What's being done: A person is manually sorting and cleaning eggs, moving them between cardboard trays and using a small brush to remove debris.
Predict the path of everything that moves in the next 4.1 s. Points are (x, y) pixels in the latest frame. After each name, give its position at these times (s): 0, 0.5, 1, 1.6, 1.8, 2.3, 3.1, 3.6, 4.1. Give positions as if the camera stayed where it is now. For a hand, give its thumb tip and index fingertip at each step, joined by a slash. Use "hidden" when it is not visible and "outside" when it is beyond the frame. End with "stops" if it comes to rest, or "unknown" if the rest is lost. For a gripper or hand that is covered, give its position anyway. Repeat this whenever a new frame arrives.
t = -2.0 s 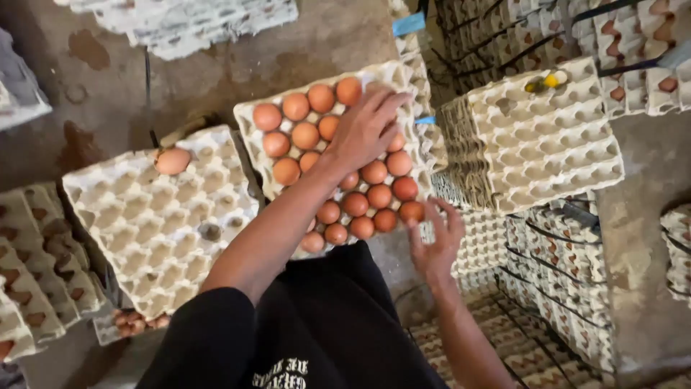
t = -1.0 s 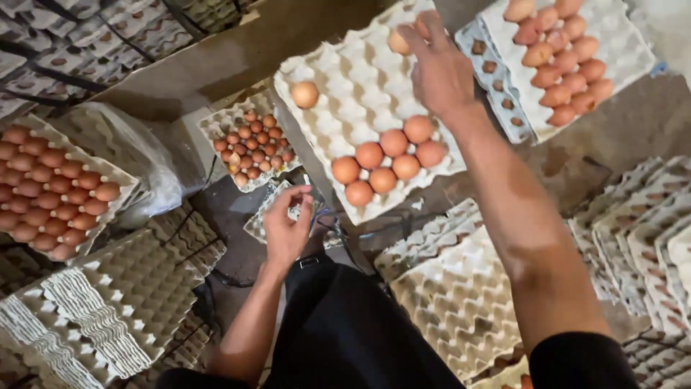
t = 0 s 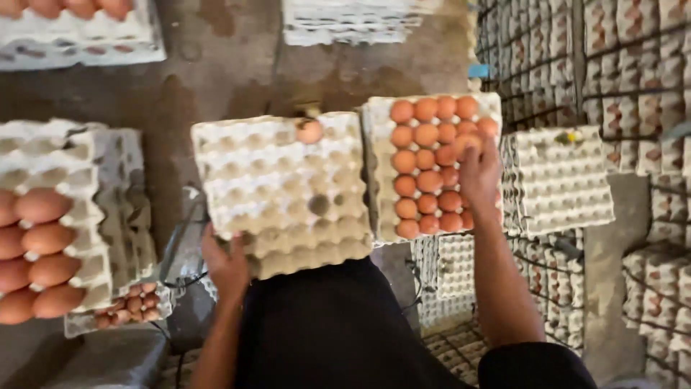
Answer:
stained cardboard egg tray: (283, 192) (283, 192) (283, 192) (283, 192) (283, 192) (287, 190) (283, 198) (273, 210) (272, 190)
small wooden-handled brush: (310, 109) (310, 109) (302, 115) (305, 63) stops
light brown egg: (466, 145) (484, 104) stops
left hand: (238, 235)/(212, 224) (238, 230)/(213, 224) (237, 230)/(212, 222) (243, 231)/(218, 222) (243, 231)/(217, 222) (217, 254)/(216, 237) (216, 254)/(221, 243) (187, 238)/(193, 224) (168, 248)/(170, 234)
right hand: (473, 144)/(479, 124) (482, 105)/(490, 92) (316, 120)/(298, 110) (331, 100)/(334, 75) (348, 172)/(351, 151) (269, 281)/(263, 248) (264, 289)/(251, 252) (271, 304)/(252, 262) (289, 300)/(271, 239)

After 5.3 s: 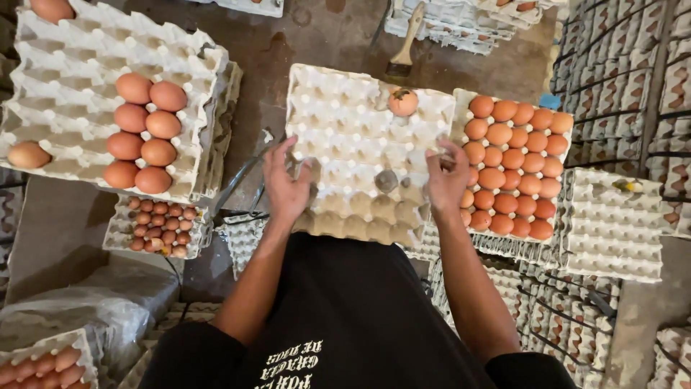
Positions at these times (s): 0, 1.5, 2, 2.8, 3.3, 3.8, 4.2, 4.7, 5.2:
stained cardboard egg tray: (367, 155) (349, 246) (322, 290) (197, 327) (199, 335) (197, 355) (199, 347) (193, 343) (149, 330)
cracked dirty egg: (403, 102) (336, 230) (296, 281) (170, 296) (174, 296) (175, 308) (163, 317) (161, 313) (124, 299)
left hand: (308, 165)/(296, 142) (288, 281)/(249, 270) (284, 309)/(267, 292) (162, 335)/(163, 317) (161, 360)/(161, 332) (151, 382)/(114, 343) (160, 367)/(131, 331) (158, 358)/(127, 326) (101, 353)/(73, 322)
right hand: (428, 151)/(442, 139) (392, 249)/(411, 210) (347, 274)/(341, 244) (191, 303)/(147, 287) (155, 285)/(151, 288) (164, 301)/(154, 302) (173, 329)/(145, 313) (164, 326)/(143, 314) (127, 312)/(108, 296)

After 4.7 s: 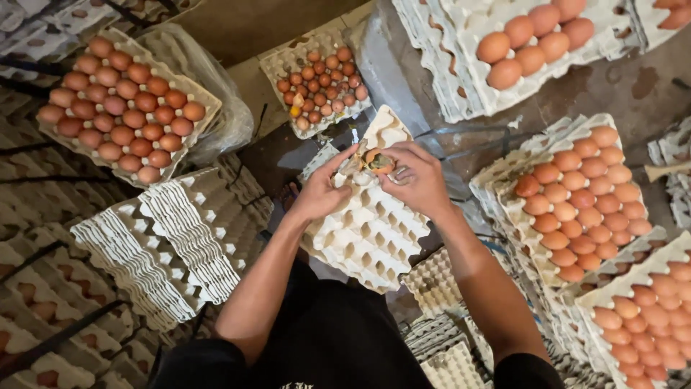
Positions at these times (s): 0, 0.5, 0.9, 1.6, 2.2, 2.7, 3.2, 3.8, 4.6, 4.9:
stained cardboard egg tray: (367, 207) (326, 163) (318, 158) (297, 145) (337, 169) (395, 253) (458, 333) (459, 349) outside outside
cracked dirty egg: (379, 162) (336, 118) (330, 85) hidden hidden hidden hidden hidden hidden hidden
left hand: (349, 192)/(360, 145) (310, 143)/(315, 97) (299, 141)/(293, 120) (265, 160)/(251, 141) (288, 158)/(279, 121) (367, 228)/(376, 203) (449, 307)/(464, 286) (450, 319)/(456, 300) (408, 304)/(410, 295) (389, 338)/(389, 327)
right hand: (380, 175)/(382, 150) (335, 133)/(342, 107) (331, 96)/(339, 75) (332, 68)/(331, 61) (387, 192)/(398, 185) (410, 300)/(424, 294) (444, 374)/(457, 371) outside/(451, 388) outside outside

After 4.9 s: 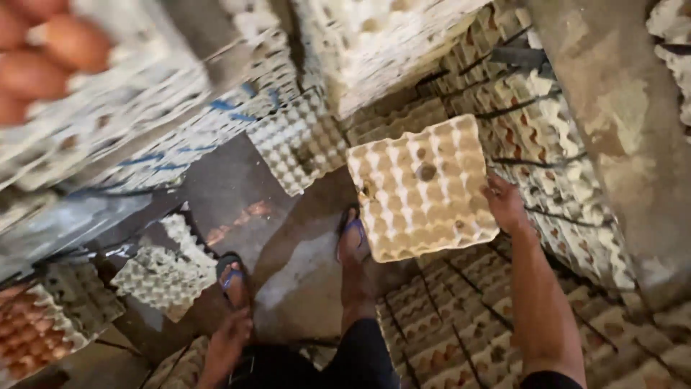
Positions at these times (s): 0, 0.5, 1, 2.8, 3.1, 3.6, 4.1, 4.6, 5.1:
stained cardboard egg tray: (423, 189) (424, 150) (420, 156) stops
left hand: (249, 325)/(248, 312) (269, 314)/(268, 304) (286, 313)/(286, 302) (250, 330)/(245, 316) (164, 347)/(167, 334) outside outside outside outside
right hand: (483, 188)/(489, 172) (444, 189)/(447, 190) (430, 193)/(438, 200) (388, 232)/(387, 228) (325, 222)/(334, 233) (90, 285)/(85, 268) outside outside outside

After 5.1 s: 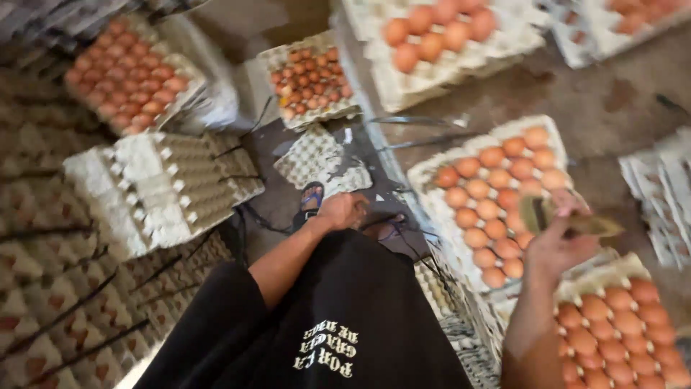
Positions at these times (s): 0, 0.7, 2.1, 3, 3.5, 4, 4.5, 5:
small wooden-handled brush: (567, 220) (227, 183) (275, 193) (320, 341) outside outside (564, 285) (494, 192)
clean cardboard egg tray: hidden (177, 170) (237, 173) (336, 249) (554, 388) (604, 354) (620, 356) (620, 356)
left hand: (360, 208)/(366, 202) (175, 184)/(153, 174) (171, 184)/(157, 175) (297, 229)/(334, 240) (450, 352)/(502, 323) (466, 194)/(471, 186) (448, 137)/(451, 132) (421, 117)/(426, 114)
right hand: (563, 205)/(563, 205) (193, 182)/(201, 168) (249, 179)/(266, 171) (281, 321)/(318, 280) outside (576, 366)/(592, 364) (580, 299)/(591, 285) (497, 171)/(513, 164)

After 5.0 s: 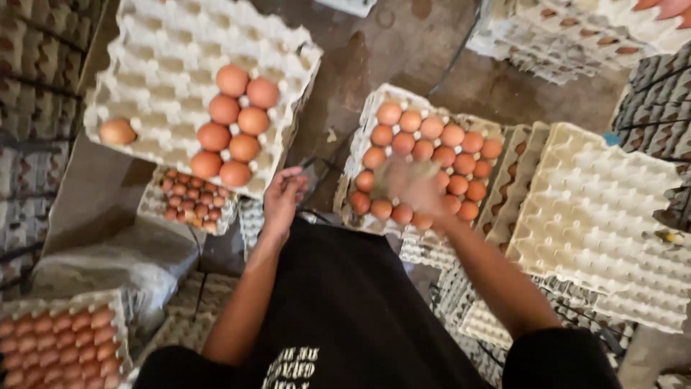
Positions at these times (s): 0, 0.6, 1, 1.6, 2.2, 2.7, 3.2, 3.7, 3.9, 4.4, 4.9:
small wooden-handled brush: (405, 176) (435, 172) (433, 195) (450, 76) (403, 94) stops
brown egg: (389, 113) (389, 113) (389, 113) (389, 113) (389, 113) (375, 130) (447, 149) (589, 235) (586, 218) (583, 216) (579, 214)
brown egg: (410, 121) (410, 121) (410, 121) (410, 121) (412, 124) (475, 188) (547, 262) (597, 246) (615, 240) (592, 218) (592, 218)
brown egg: (381, 135) (381, 135) (381, 135) (381, 135) (381, 135) (381, 143) (458, 169) (536, 218) (563, 236) stops
brown egg: (403, 143) (403, 143) (403, 143) (403, 143) (403, 143) (404, 151) (553, 237) (582, 238) stops
brown egg: (366, 180) (366, 180) (366, 180) (358, 171) hidden hidden hidden hidden hidden hidden (590, 191)
left hand: (298, 181)/(299, 173) (309, 183)/(311, 175) (362, 170)/(363, 155) (358, 155)/(360, 153) (398, 121)/(390, 106) (389, 143)/(375, 111) (457, 175)/(451, 135) (574, 246)/(590, 223) (570, 228)/(579, 206) (584, 203)/(632, 184) (425, 186)/(422, 188)
right hand: (390, 172)/(397, 153) (436, 190)/(437, 167) (436, 209)/(440, 199) (451, 92)/(455, 89) (418, 129)/(411, 110) (406, 159)/(399, 136) (576, 231)/(552, 213) (572, 245)/(591, 226) (611, 244)/(627, 215) (622, 239)/(627, 234) (457, 243)/(459, 235)

